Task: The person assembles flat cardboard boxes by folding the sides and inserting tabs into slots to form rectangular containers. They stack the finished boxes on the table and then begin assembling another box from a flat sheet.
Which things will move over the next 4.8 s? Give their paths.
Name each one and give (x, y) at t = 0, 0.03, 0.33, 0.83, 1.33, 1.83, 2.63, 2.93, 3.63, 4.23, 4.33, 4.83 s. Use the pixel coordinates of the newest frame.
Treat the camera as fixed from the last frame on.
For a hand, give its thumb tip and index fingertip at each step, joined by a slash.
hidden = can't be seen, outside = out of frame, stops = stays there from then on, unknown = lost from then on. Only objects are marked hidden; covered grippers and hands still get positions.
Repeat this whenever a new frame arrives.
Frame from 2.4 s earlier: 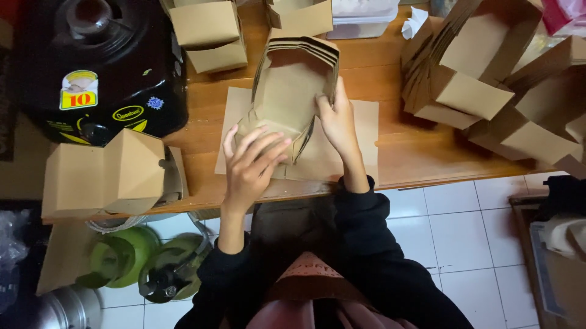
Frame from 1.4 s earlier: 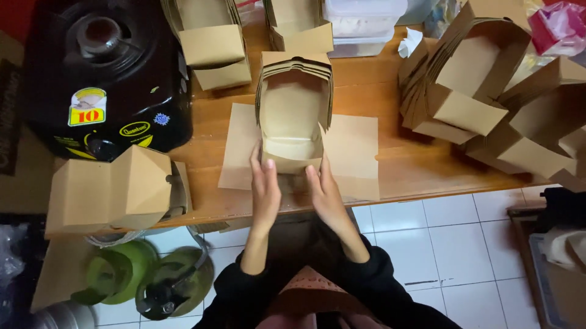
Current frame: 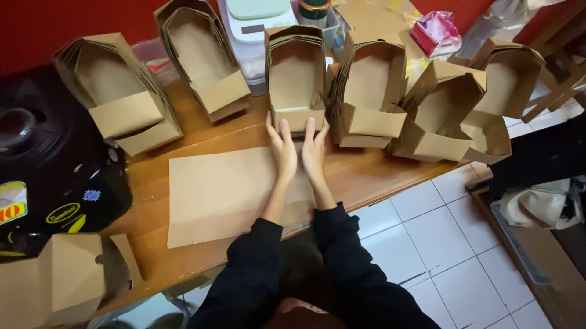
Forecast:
stack of nested cardboard boxes: (296, 80) (295, 80) (297, 78) (300, 106) stops
die-cut cardboard box sheet: (245, 192) (245, 192) (245, 192) (248, 187) (242, 206) (230, 185) (237, 225) (235, 225) (232, 224) (221, 239) (213, 249) (218, 233)
left hand: (283, 119)/(269, 110) (284, 119)/(269, 110) (285, 115)/(270, 107) (255, 181)/(236, 158) (246, 207)/(224, 184) (229, 190)/(227, 181) (227, 203)/(215, 210) (227, 202)/(215, 210) (234, 209)/(220, 207) (231, 210)/(214, 226) (222, 207)/(206, 220) (274, 216)/(278, 200)
right hand: (312, 117)/(323, 114) (312, 115)/(324, 113) (315, 115)/(326, 117) (279, 187)/(286, 161) (282, 188)/(286, 160) (274, 187)/(270, 172) (261, 218)/(264, 209) (254, 231)/(254, 220) (286, 229)/(283, 209) (286, 231)/(279, 210) (291, 216)/(280, 211) (277, 217)/(274, 199)

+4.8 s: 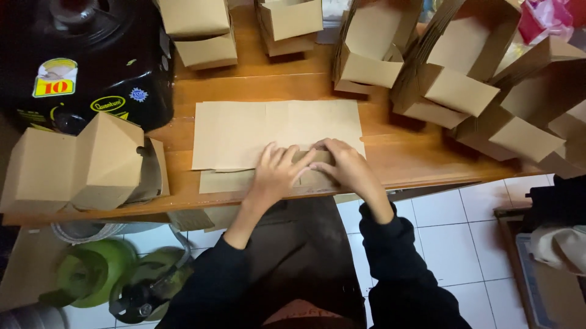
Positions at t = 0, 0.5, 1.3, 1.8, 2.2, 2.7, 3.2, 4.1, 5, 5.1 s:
die-cut cardboard box sheet: (277, 133) (278, 130) (279, 137) (265, 151) (251, 189) (293, 171) (302, 137) (279, 141) (280, 136) (282, 133)
left hand: (306, 167)/(316, 151) (304, 154)/(305, 145) (275, 166)/(275, 146) (258, 252)/(162, 234) (170, 229)/(136, 248) (229, 179)/(242, 172) (344, 182)/(356, 181) (321, 158)/(311, 161) (307, 169)/(295, 134) (296, 188)/(292, 145)
right hand: (310, 168)/(312, 149) (343, 177)/(343, 162) (305, 167)/(305, 165) (365, 138)/(362, 139) (336, 121)/(335, 128) (372, 125)/(396, 101) (354, 173)/(366, 164) (347, 169)/(351, 158) (315, 156)/(319, 130) (317, 156)/(320, 140)

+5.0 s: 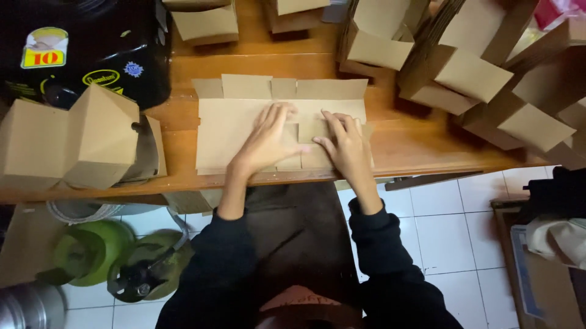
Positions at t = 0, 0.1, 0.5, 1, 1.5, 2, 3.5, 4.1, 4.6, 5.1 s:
die-cut cardboard box sheet: (282, 117) (284, 114) (297, 124) (301, 123) (298, 121) (303, 119) (289, 119) (289, 142) (305, 133) (309, 134)
left hand: (309, 151)/(298, 115) (297, 171)/(294, 126) (303, 167)/(301, 139) (301, 134)/(300, 115) (284, 184)/(279, 145) (280, 138)/(277, 140) (247, 183)/(240, 170) (238, 174)/(231, 176) (256, 162)/(257, 166) (272, 163)/(262, 158)
right hand: (317, 138)/(323, 112) (319, 139)/(323, 122) (341, 135)/(349, 131) (340, 142)/(346, 122) (315, 146)/(325, 141) (289, 162)/(290, 135) (300, 149)/(302, 152) (284, 177)/(287, 177) (295, 172)/(295, 164) (281, 173)/(277, 187)

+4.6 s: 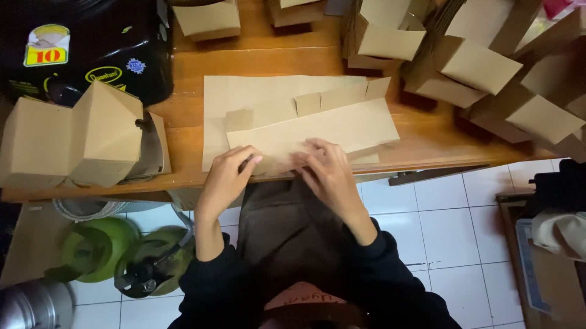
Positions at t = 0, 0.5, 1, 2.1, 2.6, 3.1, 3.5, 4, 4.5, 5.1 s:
die-cut cardboard box sheet: (309, 128) (313, 129) (304, 131) (268, 102) (271, 98) stops
left hand: (260, 158)/(261, 162) (276, 159)/(266, 154) (272, 181)/(268, 186) (285, 149)/(276, 158) (279, 138)/(274, 147) (280, 135)/(277, 144) (279, 133)/(276, 142) (282, 136)/(279, 146) (284, 153)/(284, 153) (281, 155)/(283, 151)
right hand: (299, 167)/(299, 160) (285, 169)/(282, 183) (275, 178)/(277, 191) (291, 160)/(294, 162) (295, 153)/(294, 155) (295, 149)/(294, 152) (292, 150)/(291, 153) (290, 148)/(291, 152) (290, 152)/(291, 157) (295, 157)/(294, 153)

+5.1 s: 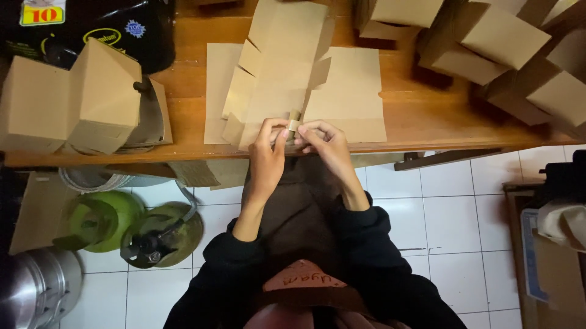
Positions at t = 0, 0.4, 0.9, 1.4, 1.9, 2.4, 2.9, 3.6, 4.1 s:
die-cut cardboard box sheet: (280, 68) (280, 70) (280, 67) (281, 68) (282, 69) (279, 68) (281, 69) (294, 111) (304, 113)
left hand: (286, 128)/(288, 124) (285, 128)/(292, 115) (285, 128)/(292, 113) (285, 130)/(294, 114) (288, 131)/(298, 115) (301, 125)/(286, 117) (299, 118)/(294, 122) (297, 197)/(306, 168) (377, 153)/(369, 167)
right hand: (301, 131)/(300, 128) (299, 132)/(296, 128) (299, 129)/(297, 124) (295, 126)/(294, 122) (292, 126)/(297, 124) (308, 122)/(303, 125) (308, 123)/(303, 122) (361, 148)/(344, 140) (401, 101)/(394, 98)

